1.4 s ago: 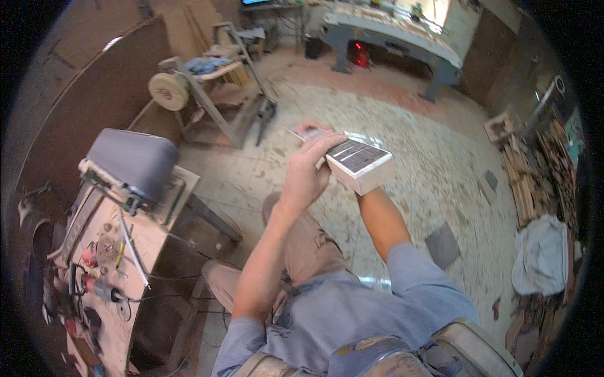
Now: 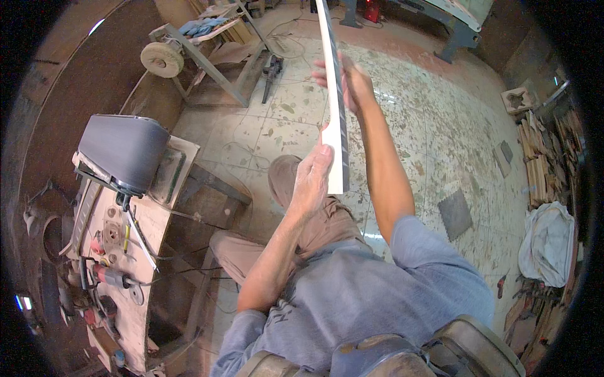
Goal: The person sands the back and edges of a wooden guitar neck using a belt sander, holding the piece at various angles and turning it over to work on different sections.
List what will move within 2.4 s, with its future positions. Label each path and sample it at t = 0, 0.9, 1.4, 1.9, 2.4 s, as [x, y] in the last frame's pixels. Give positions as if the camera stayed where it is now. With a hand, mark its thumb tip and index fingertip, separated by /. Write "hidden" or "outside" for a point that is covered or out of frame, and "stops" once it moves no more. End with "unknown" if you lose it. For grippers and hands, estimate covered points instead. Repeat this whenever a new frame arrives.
wooden guitar neck with dark fretboard: [335, 99] [312, 113] [302, 103] [299, 97] [298, 91]
left hand: [321, 143]/[336, 136] [257, 143]/[306, 127] [252, 135]/[301, 116] [247, 132]/[295, 112] [251, 122]/[296, 108]
right hand: [342, 52]/[329, 48] [304, 96]/[301, 104] [295, 88]/[289, 94] [290, 84]/[282, 90] [287, 80]/[281, 88]

